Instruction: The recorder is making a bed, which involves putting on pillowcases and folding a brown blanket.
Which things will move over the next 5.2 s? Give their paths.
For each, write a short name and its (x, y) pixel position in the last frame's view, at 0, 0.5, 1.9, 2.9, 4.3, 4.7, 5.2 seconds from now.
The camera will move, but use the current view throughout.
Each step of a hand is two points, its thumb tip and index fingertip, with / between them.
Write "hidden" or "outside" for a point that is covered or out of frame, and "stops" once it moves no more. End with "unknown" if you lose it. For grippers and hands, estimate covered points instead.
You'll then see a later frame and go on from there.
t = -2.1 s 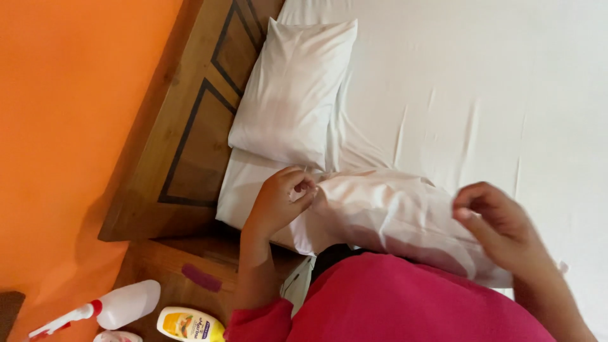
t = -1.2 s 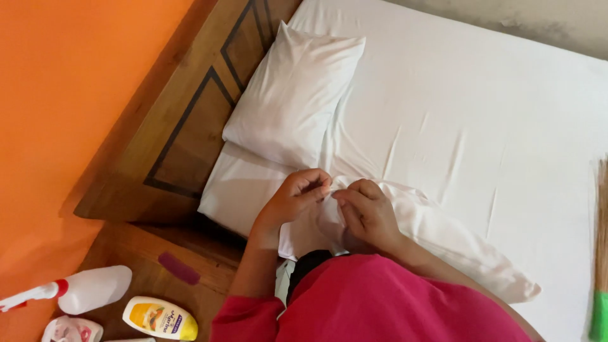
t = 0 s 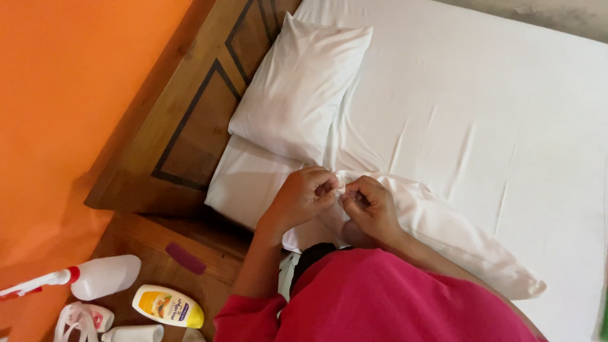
white pillow: (418, 228) (420, 229) (419, 233) (422, 231) (371, 208) (371, 196) (408, 181)
left hand: (333, 193)/(334, 187) (337, 193)/(338, 188) (340, 192)/(339, 191) (340, 194)/(341, 187) (278, 158)/(274, 162) (270, 133)/(269, 139) (283, 116)/(294, 124)
right hand: (345, 197)/(346, 193) (344, 197)/(347, 195) (349, 197)/(349, 193) (348, 195)/(347, 193) (428, 208)/(435, 207) (477, 258)/(493, 256) (547, 223)/(526, 235)

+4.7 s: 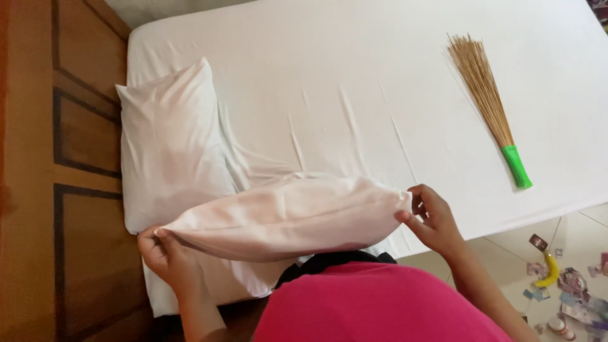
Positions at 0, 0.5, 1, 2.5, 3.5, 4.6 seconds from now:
white pillow: (290, 217) (304, 189) (334, 195) (208, 123) (223, 106) (223, 106)
stick broom with green handle: (492, 112) (492, 112) (492, 112) (492, 112) (492, 112) (454, 96)
left hand: (160, 228)/(167, 231) (153, 213)/(173, 209) (64, 267)/(99, 267) (133, 125)/(128, 134) (251, 169)/(237, 153) (399, 175)/(394, 165)
right hand: (397, 210)/(408, 199) (424, 150)/(418, 167) (456, 145)/(446, 151) (242, 99)/(253, 112) (402, 207)/(404, 209) (466, 167)/(475, 165)

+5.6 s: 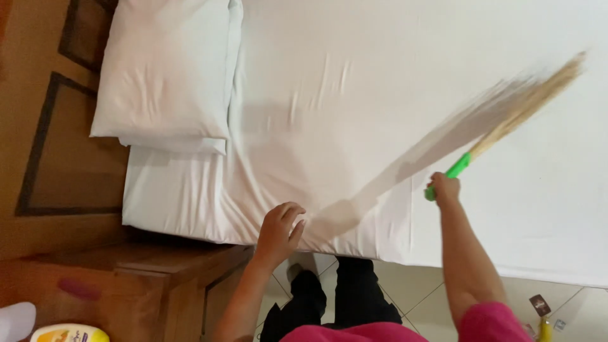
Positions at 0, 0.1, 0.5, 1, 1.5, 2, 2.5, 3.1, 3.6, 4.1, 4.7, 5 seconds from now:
stick broom with green handle: (503, 131) (416, 130) (417, 162) (307, 253) (526, 221) (495, 146) (321, 182) (545, 143) (488, 96) (363, 82) outside (349, 25)
left hand: (303, 223)/(302, 212) (293, 228)/(292, 218) (284, 235)/(282, 227) (315, 252)/(316, 241) (335, 224)/(336, 213) (365, 177)/(366, 169) (358, 145)/(358, 139) (364, 130)/(364, 126) (366, 123)/(367, 119) (382, 105)/(381, 101) (367, 115)/(366, 111) (368, 104)/(367, 100)
right hand: (428, 179)/(429, 184) (394, 197)/(397, 199) (443, 265)/(452, 256) (374, 306)/(373, 297) (438, 256)/(440, 258) (473, 237)/(480, 241) (377, 231)/(374, 222) (452, 190)/(459, 194) (479, 196)/(485, 195) (402, 169)/(402, 154) (520, 110)/(521, 111) (419, 80)/(414, 79)

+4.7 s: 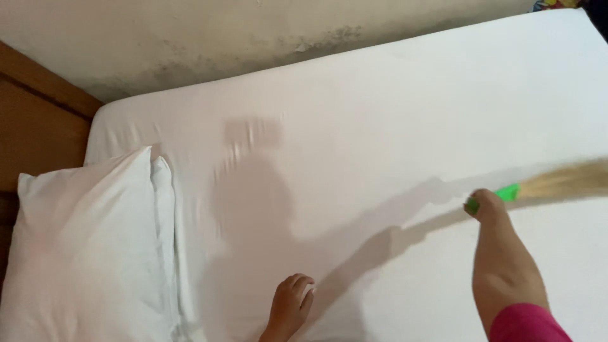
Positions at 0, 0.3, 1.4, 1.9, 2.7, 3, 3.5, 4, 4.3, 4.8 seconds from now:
stick broom with green handle: (556, 184) (269, 183) (494, 277) outside outside outside hidden hidden hidden hidden
left hand: (313, 288)/(312, 282) (309, 287)/(308, 279) outside outside outside outside outside outside outside unknown
right hand: (468, 191)/(470, 191) (360, 200)/(356, 197) (432, 312)/(436, 315) outside outside outside outside outside outside outside

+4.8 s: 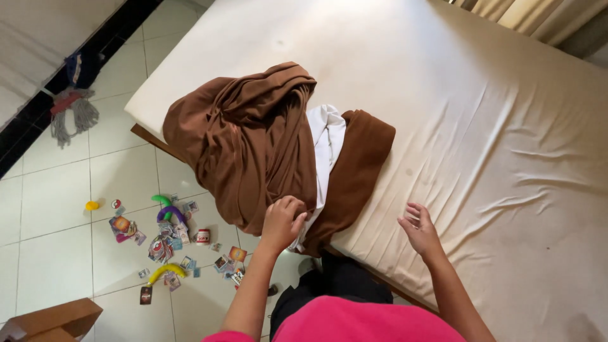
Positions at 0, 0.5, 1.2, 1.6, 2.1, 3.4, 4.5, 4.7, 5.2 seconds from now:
dark brown blanket: (353, 176) (350, 166) (392, 174) (464, 236) (512, 320) outside outside outside outside
left hand: (305, 214)/(302, 206) (293, 180)/(287, 173) (335, 168)/(332, 159) (370, 223)/(370, 208) (568, 263)/(549, 250) (313, 306)/(310, 313) outside outside (293, 338)/outside
right hand: (401, 215)/(411, 201) (370, 149)/(390, 152) (422, 167)/(414, 165) (501, 264)/(508, 238) outside/(539, 328) outside outside outside outside

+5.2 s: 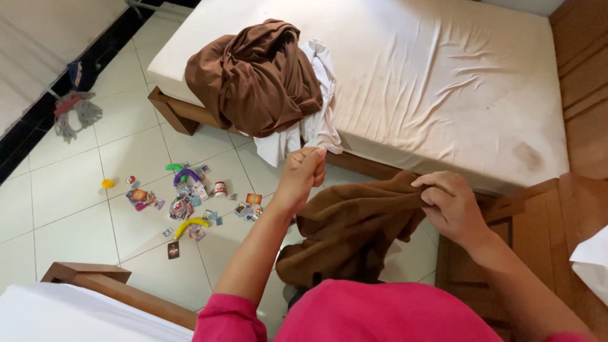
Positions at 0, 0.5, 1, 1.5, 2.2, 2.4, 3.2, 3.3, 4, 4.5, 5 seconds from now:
dark brown blanket: (353, 228) (374, 221) (380, 204) (435, 167) (378, 211) (397, 188) (421, 196) (414, 205) (404, 200) (356, 216) (405, 193)
left hand: (324, 151)/(314, 170) (296, 184)/(289, 184) (282, 181)/(271, 158) (344, 223)/(342, 208) (403, 185)/(394, 155) (371, 216)/(364, 203) (350, 163)/(349, 152) (377, 157)/(382, 146) (349, 212)/(345, 206) (393, 109)/(397, 119) (374, 207)/(370, 197)
right hand: (422, 201)/(429, 197) (442, 176)/(462, 183) (448, 158)/(470, 165) (542, 115)/(554, 112) (431, 136)/(426, 129) (454, 102)/(444, 97) (525, 124)/(541, 102) (452, 152)/(470, 120) (474, 117)/(475, 105) (376, 196)/(375, 169) (461, 109)/(444, 103)

